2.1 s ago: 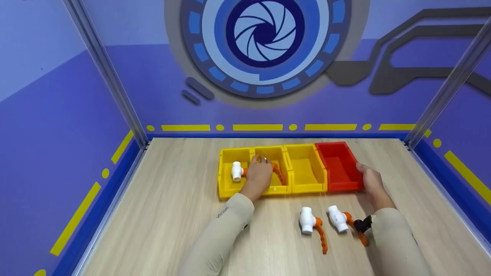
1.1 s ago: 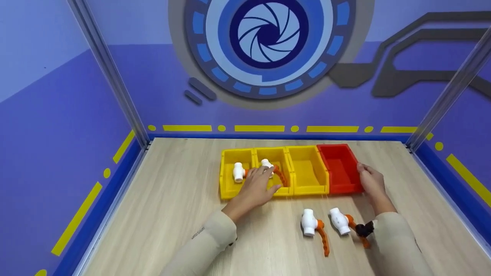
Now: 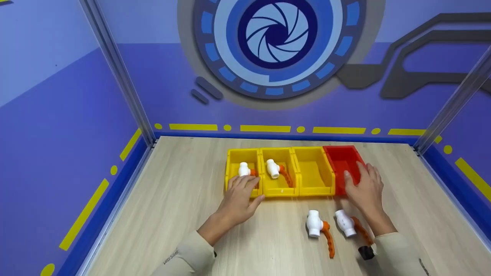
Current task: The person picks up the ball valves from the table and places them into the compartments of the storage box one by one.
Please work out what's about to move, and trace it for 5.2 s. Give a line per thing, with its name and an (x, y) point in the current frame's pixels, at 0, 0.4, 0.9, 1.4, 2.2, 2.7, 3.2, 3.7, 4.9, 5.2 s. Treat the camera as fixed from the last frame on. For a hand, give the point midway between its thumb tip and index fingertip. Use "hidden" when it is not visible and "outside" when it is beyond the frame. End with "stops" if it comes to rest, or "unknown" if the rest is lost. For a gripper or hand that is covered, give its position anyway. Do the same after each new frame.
left hand: (264, 189) (252, 171) (235, 158) (234, 163) stops
right hand: (354, 170) (356, 174) (356, 180) (358, 180) (355, 182) (349, 182) (332, 195) (318, 211) (312, 225) (311, 227)

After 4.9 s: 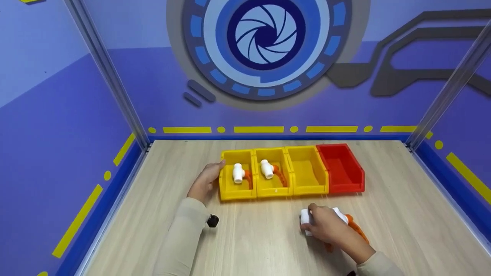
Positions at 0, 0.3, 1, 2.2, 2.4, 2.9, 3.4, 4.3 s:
white ball valve with orange handle: (310, 224) (309, 224) (309, 221) (308, 220) (309, 219) (314, 195) (306, 175) (304, 168)
right hand: (306, 224) (306, 226) (306, 225) (306, 224) (306, 223) (310, 194) (304, 174) (303, 167)

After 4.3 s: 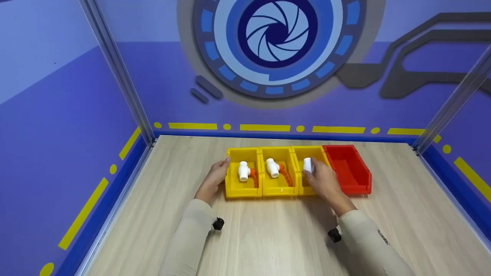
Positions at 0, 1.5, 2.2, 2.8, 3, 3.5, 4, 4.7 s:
right hand: (310, 167) (304, 172) (304, 171) (303, 171) (302, 171) (299, 172) (300, 168) (300, 166)

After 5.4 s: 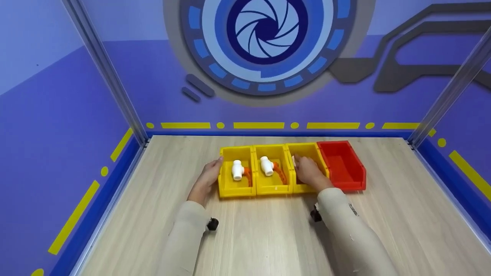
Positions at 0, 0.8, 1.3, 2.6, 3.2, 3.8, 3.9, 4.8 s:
white ball valve with orange handle: hidden (342, 222) (342, 222) (342, 217) (342, 217) (342, 216) (343, 215) (346, 172)
right hand: (295, 161) (307, 166) (324, 187) (337, 220) (337, 219) (337, 218) (338, 216) (344, 172)

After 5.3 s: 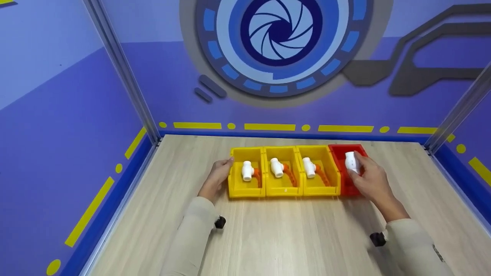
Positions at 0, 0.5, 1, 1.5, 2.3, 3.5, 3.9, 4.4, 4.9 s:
white ball valve with orange handle: (356, 164) (353, 163) (352, 164) (348, 169) stops
right hand: (354, 164) (351, 162) (349, 164) (346, 172) (347, 173) (345, 169) stops

